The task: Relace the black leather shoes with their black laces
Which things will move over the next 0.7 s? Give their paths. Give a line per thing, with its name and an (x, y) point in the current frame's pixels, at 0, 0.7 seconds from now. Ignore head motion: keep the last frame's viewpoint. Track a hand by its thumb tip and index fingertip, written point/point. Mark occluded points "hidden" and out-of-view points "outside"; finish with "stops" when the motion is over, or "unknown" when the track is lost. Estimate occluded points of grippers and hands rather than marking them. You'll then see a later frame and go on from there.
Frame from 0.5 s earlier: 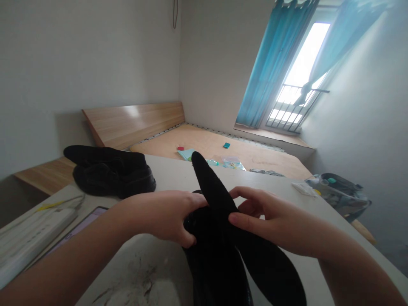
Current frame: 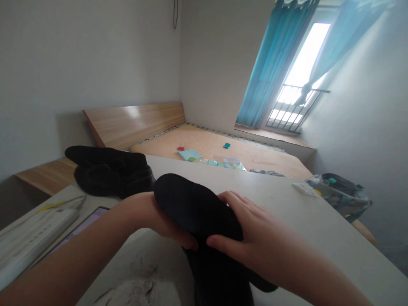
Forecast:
black insole: (210, 223) (206, 206)
right hand: (212, 239)/(215, 211) (211, 212)/(217, 227)

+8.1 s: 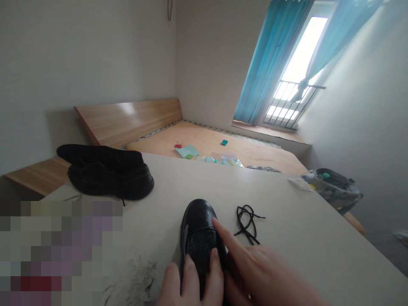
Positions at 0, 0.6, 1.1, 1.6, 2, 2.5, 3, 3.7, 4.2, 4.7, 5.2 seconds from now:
black leather shoe: (201, 242) (202, 253) (204, 268) (204, 268) (204, 268) (204, 268) (204, 268) (206, 278) (205, 279) (204, 281) (203, 284)
black shoelace: (247, 224) (250, 234) (221, 224) (210, 156) (215, 149) (216, 134) (220, 199) (214, 198) (216, 200) stops
right hand: (227, 277)/(212, 222) (240, 215)/(241, 211) (223, 198)/(229, 203) (261, 154)/(265, 167) (288, 151)/(296, 160) (318, 158)/(310, 157) (239, 200)/(232, 201) (235, 251)/(242, 256) (237, 260)/(243, 264) (247, 259)/(244, 269) (245, 253)/(243, 260)

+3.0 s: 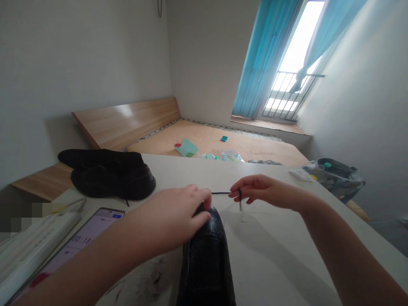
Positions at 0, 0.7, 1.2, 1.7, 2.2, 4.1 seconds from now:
black leather shoe: (207, 259) (208, 268) (208, 269) (207, 271) (206, 273) (201, 257)
black shoelace: (220, 193) (214, 193) (216, 195) (218, 196) (217, 196) (175, 215)
left hand: (210, 214)/(207, 213) (226, 239)/(219, 243) (224, 236)/(221, 244) (218, 244)/(223, 244) (219, 251)/(224, 250) (147, 127)/(161, 122)
right hand: (238, 194)/(232, 195) (236, 242)/(243, 246) (239, 251)/(245, 254) (249, 249)/(245, 258) (246, 244)/(245, 250) (249, 200)/(247, 230)

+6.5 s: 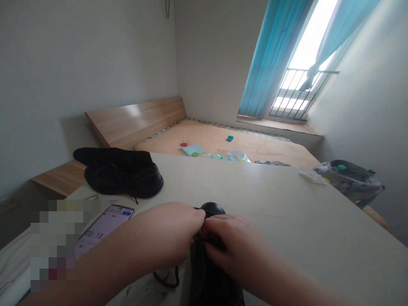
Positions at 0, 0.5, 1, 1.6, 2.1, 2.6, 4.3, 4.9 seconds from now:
black leather shoe: (214, 268) (216, 270) (218, 269) (219, 267) (219, 267) (219, 267) hidden (213, 258)
black shoelace: (167, 282) (176, 268) (234, 222) (232, 232) (230, 225) (243, 233) (273, 247) (257, 198)
left hand: (187, 237)/(192, 246) (201, 229)/(205, 240) unknown
right hand: (209, 247)/(203, 252) (227, 245)/(223, 244) (259, 172)/(267, 183) (236, 189)/(236, 203) (239, 185)/(239, 201) (257, 192)/(258, 202) (326, 181)/(349, 251) (286, 168)/(299, 195)

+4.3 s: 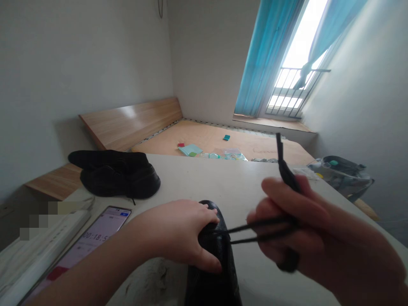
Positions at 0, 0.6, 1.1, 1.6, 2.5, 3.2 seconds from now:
black shoelace: (249, 233) (241, 193) (213, 228) (210, 232) stops
right hand: (290, 174)/(310, 233) (265, 165)/(274, 188) (307, 133)/(308, 141) (249, 183)/(249, 193) (240, 249)/(233, 259) (243, 253)/(233, 263)

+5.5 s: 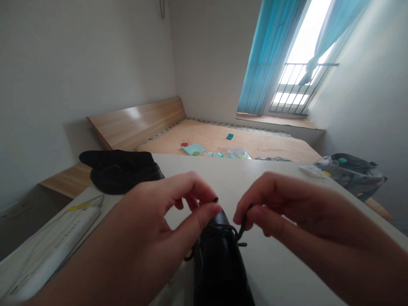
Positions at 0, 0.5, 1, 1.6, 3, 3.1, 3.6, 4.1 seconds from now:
black leather shoe: (220, 262) (220, 262) (220, 262) (220, 262) (217, 278) (222, 261) (216, 257) (216, 257)
black shoelace: (228, 231) (229, 220) (234, 196) (230, 235) (213, 217) (221, 205) (228, 212) (240, 196)
left hand: (214, 204)/(207, 209) (245, 167)/(238, 172) (225, 164)/(229, 166) (214, 238)/(223, 240) (221, 267)/(233, 253) (220, 275)/(223, 252) (223, 203)/(208, 218) (244, 207)/(226, 228)
right hand: (241, 209)/(238, 222) (238, 170)/(235, 162) (230, 195)/(243, 258) (245, 223)/(237, 237) (204, 211)/(224, 251) (212, 187)/(225, 224) (227, 165)/(228, 180) (230, 159)/(231, 177)

